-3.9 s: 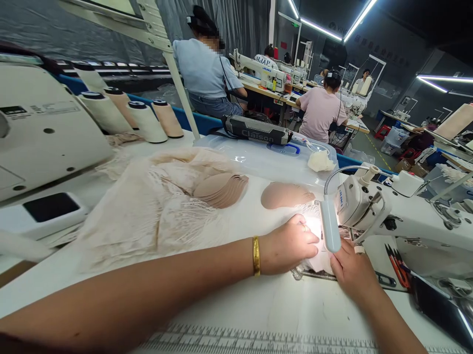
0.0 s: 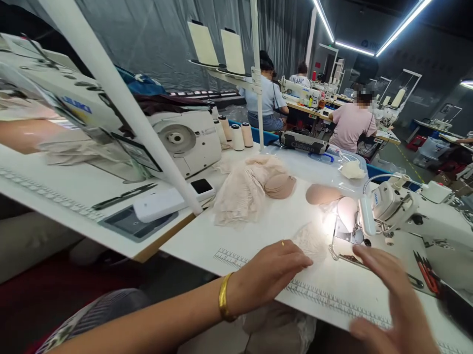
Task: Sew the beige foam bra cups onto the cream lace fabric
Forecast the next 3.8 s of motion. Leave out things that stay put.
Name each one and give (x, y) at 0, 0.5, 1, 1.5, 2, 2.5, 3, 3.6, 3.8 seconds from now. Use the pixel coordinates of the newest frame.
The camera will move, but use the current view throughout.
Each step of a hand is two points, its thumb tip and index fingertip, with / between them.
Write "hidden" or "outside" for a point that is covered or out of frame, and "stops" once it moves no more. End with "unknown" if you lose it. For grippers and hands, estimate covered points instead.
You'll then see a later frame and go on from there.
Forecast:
cream lace piece: (311, 241) (310, 257) (317, 255) (317, 257) (316, 265) (335, 248) (341, 248) stops
beige foam bra cup: (323, 195) (323, 195) (328, 194) (320, 217) (329, 250) (339, 239) (343, 241) stops
left hand: (299, 266)/(314, 266) (306, 229)/(295, 241) (320, 198)/(324, 191) (320, 202)/(315, 203) (331, 260)/(338, 251) (333, 238)/(330, 245) (335, 239)/(333, 243) (340, 242)/(335, 242) (343, 242)/(337, 241)
right hand: (348, 328)/(354, 282) (341, 269)/(329, 255) (342, 231)/(339, 247) (350, 233)/(338, 243) (345, 255)/(341, 249) (354, 246)/(344, 245) (358, 251)/(347, 245) (361, 247)/(354, 249) (360, 247)/(353, 244)

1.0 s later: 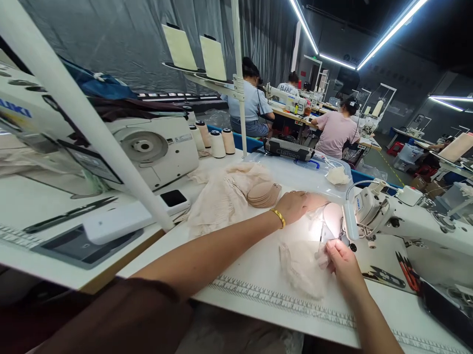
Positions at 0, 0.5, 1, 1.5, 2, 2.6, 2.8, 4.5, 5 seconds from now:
cream lace piece: (303, 266) (303, 268) (301, 277) (321, 257) (327, 256) (328, 255) (328, 255) (325, 239) (318, 218)
beige foam bra cup: (314, 202) (308, 226) (317, 260) (328, 244) (333, 244) (333, 245) (333, 244) (330, 228) (322, 223)
left hand: (306, 206)/(310, 199) (305, 211)/(300, 212) (317, 270)/(324, 259) (320, 246)/(316, 254) (322, 247)/(319, 252) (327, 250)/(321, 251) (329, 250)/(323, 249) unknown
right hand: (328, 239)/(325, 255) (335, 240)/(324, 251) (331, 263)/(326, 257) (341, 253)/(330, 253) (344, 257)/(333, 252) (347, 253)/(341, 256) (347, 253)/(339, 251) (347, 250)/(340, 250) (340, 249)/(338, 246)

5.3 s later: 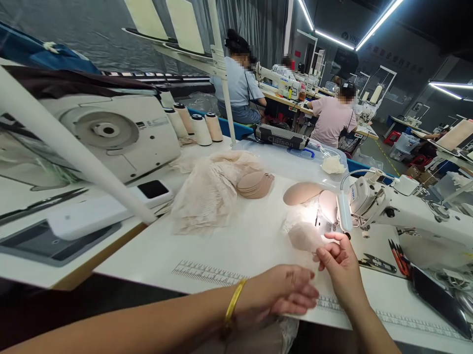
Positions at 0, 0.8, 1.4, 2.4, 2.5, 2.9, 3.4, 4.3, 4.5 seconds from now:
cream lace piece: (296, 227) (291, 228) (287, 228) (319, 263) (319, 266) (311, 280) (305, 259) (306, 254) (324, 266)
beige foam bra cup: (305, 237) (304, 237) (304, 237) (321, 261) (321, 263) (315, 270) (318, 260) (317, 253) (333, 267)
black thread snips: (378, 264) (363, 257) (343, 270) (387, 249) stops
right hand: (319, 247)/(323, 239) (368, 268)/(364, 258) (343, 274)/(339, 271) (335, 261)/(344, 247) (336, 261)/(347, 247) (341, 250)/(343, 241) (325, 264)/(339, 240) (321, 277)/(339, 243) (333, 268)/(336, 246)

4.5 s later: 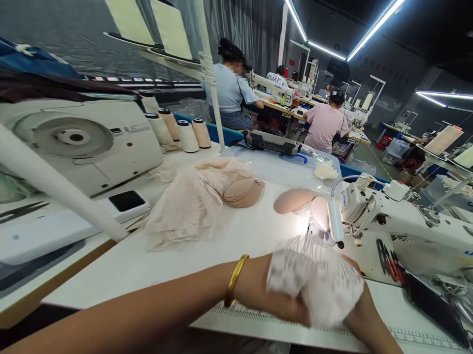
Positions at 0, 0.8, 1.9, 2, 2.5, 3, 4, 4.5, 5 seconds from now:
cream lace piece: (316, 279) (321, 289) (316, 273) (317, 273) (319, 265) (320, 259) (321, 258) (319, 252) (317, 244)
beige foam bra cup: (325, 280) (323, 261) (321, 250) (321, 249) (322, 243) (321, 241) (323, 251) (322, 246) (322, 239)
left hand: (310, 304)/(316, 297) (307, 265)/(310, 271) (301, 245)/(304, 252) (299, 245)/(303, 253) (299, 241)/(308, 248) (302, 238)/(312, 247) (302, 258)/(308, 256) (306, 239)/(319, 250) (309, 238)/(317, 246)
right hand: (326, 281)/(329, 256) (341, 253)/(327, 250) (340, 254)/(330, 258) (339, 255)/(330, 261) (345, 252)/(333, 249) (345, 245)/(338, 239) (346, 258)/(336, 261) (335, 249)/(328, 243) (335, 248)/(328, 237)

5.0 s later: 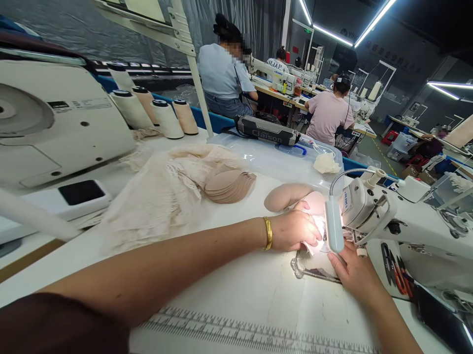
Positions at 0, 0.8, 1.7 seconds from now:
right hand: (333, 254)/(326, 240) (344, 251)/(341, 247) (340, 256)/(337, 251)

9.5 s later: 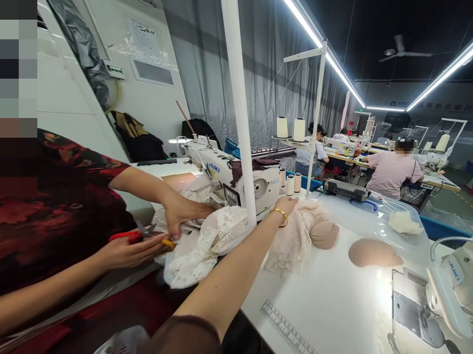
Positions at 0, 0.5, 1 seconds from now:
cream lace piece: (292, 231) (313, 244) (355, 269)

